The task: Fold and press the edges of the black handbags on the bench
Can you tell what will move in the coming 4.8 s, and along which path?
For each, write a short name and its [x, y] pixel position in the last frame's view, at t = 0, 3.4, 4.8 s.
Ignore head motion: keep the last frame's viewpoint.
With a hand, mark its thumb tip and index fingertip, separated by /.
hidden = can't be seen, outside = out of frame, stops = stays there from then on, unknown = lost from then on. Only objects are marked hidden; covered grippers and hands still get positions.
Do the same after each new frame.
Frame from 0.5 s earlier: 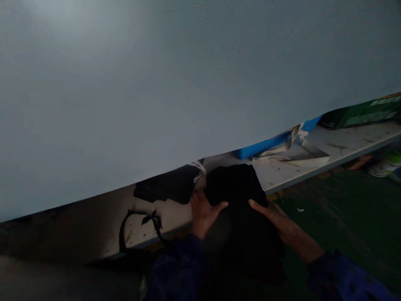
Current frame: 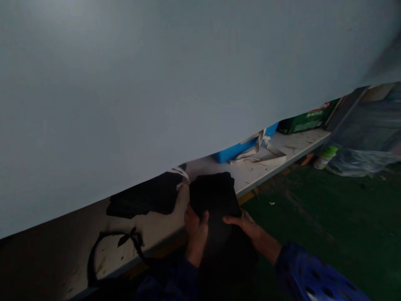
stack of black fabric bag pieces: [219, 219] [231, 216] [218, 211]
right hand: [223, 217]/[222, 206] [239, 210]/[232, 170] [230, 190]/[232, 190]

